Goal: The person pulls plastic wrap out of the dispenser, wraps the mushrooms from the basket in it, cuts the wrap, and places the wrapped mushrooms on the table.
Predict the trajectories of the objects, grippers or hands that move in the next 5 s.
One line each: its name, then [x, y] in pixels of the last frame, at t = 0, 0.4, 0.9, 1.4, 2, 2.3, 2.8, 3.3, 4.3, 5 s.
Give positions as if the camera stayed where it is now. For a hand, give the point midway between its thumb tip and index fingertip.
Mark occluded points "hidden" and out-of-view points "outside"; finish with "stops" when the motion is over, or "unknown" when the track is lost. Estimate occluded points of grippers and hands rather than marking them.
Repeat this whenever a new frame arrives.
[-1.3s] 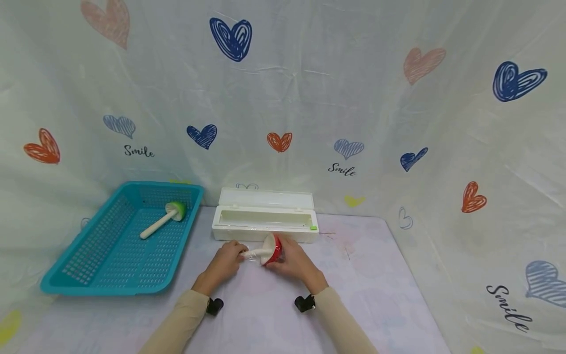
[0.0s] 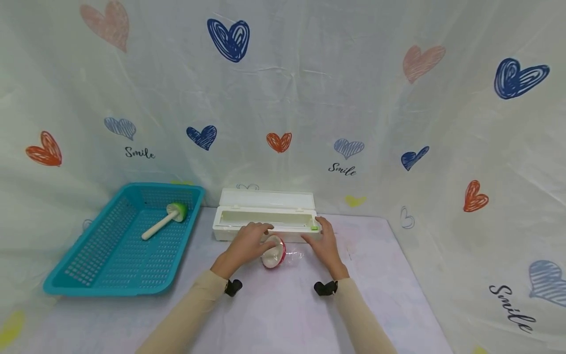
green slide cutter: [315, 228] [315, 228] [314, 228] [315, 228] [309, 228] [304, 227] [301, 227] [303, 228] [304, 227] [290, 226]
left hand: [272, 239] [295, 231] [309, 231] [310, 228] [303, 228] [300, 229] [296, 229] [298, 230] [299, 229] [285, 229]

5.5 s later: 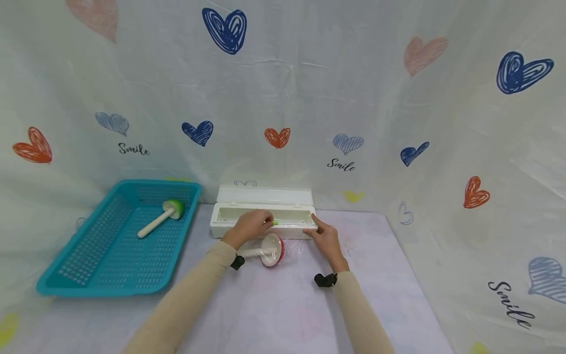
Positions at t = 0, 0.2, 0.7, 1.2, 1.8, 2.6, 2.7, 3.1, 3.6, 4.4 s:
green slide cutter: [275, 222] [273, 222] [265, 223] [251, 223] [236, 223] [225, 222] [224, 222] [215, 222] stops
clear plastic wrap sheet: [269, 252] [269, 252] [269, 252] [269, 252] [269, 252] [269, 252] [269, 252] [269, 252] [269, 252] [257, 265]
left hand: [270, 227] [268, 227] [260, 226] [245, 226] [229, 225] [218, 225] [215, 225] [206, 223] [230, 240] [247, 267]
right hand: [306, 223] [306, 224] [305, 224] [306, 224] [305, 224] [306, 225] [306, 224] [305, 223] [302, 234] [269, 261]

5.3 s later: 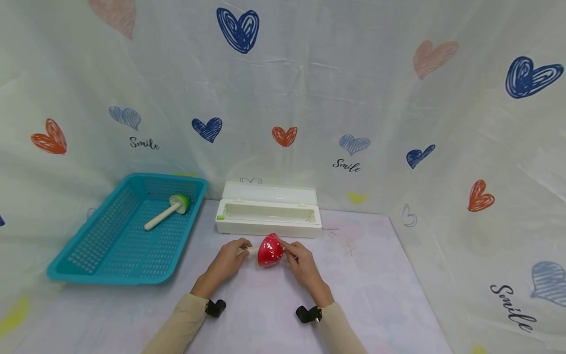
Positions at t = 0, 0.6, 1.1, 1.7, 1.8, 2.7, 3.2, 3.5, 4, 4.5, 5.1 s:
red-capped toy mushroom: [268, 251] [267, 261] [263, 263] [266, 258] [266, 257] [278, 253] [291, 251] [296, 251] [309, 248] [325, 245] [342, 236]
clear plastic wrap sheet: [267, 252] [266, 262] [263, 264] [264, 258] [264, 257] [276, 254] [290, 252] [294, 252] [308, 249] [323, 246] [342, 237]
left hand: [246, 254] [240, 262] [237, 265] [239, 261] [239, 262] [250, 265] [265, 267] [270, 263] [285, 261] [300, 258] [317, 252]
right hand: [278, 249] [277, 254] [273, 260] [279, 254] [279, 254] [292, 249] [303, 250] [309, 249] [323, 246] [341, 241] [358, 234]

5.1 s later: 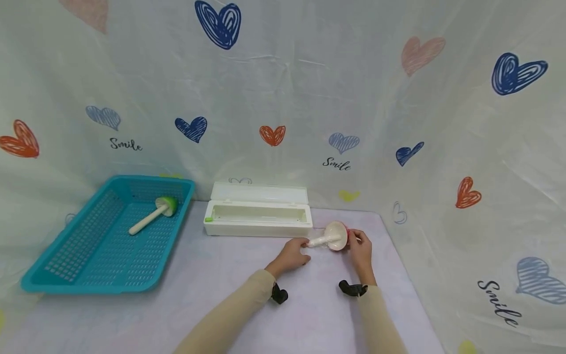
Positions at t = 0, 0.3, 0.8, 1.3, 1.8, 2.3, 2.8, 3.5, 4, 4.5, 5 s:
red-capped toy mushroom: [332, 237] [343, 232] [349, 231] [345, 238] stops
clear plastic wrap sheet: [331, 238] [343, 233] [347, 232] [343, 238] stops
left hand: [308, 252] [318, 251] [323, 250] [316, 240] [268, 213] [235, 213] [233, 221] [232, 221] [231, 219] [233, 209] [232, 215]
right hand: [349, 233] [358, 229] [365, 230] [370, 227] [341, 213] [297, 210] [281, 216] [276, 218] stops

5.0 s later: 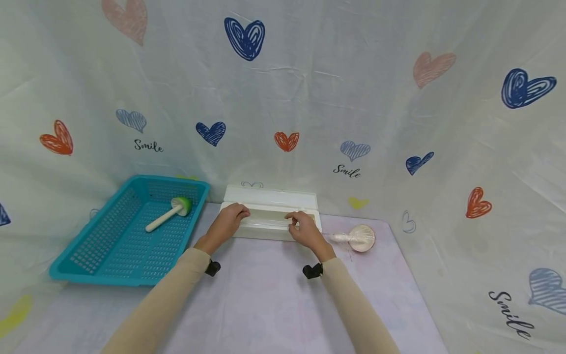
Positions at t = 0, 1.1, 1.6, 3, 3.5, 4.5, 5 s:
left hand: [245, 216] [238, 221] [236, 226] [233, 216] stops
right hand: [285, 223] [288, 223] [293, 233] [305, 220] [305, 221] [305, 221] [308, 217]

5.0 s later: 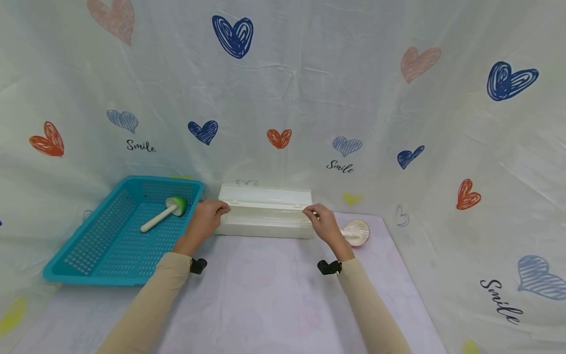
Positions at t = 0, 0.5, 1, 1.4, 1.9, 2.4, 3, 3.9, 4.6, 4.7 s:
clear plastic wrap sheet: [266, 212] [266, 211] [266, 211] [266, 211] [266, 212] [269, 206] [271, 203] [267, 250] [266, 258] [266, 259]
left hand: [224, 211] [222, 209] [222, 209] [223, 213] [224, 211] [223, 199] [221, 199] [224, 275] [227, 288] [227, 286]
right hand: [302, 213] [303, 211] [305, 209] [305, 208] [307, 208] [311, 200] [316, 202] [302, 272] [298, 287] [299, 289]

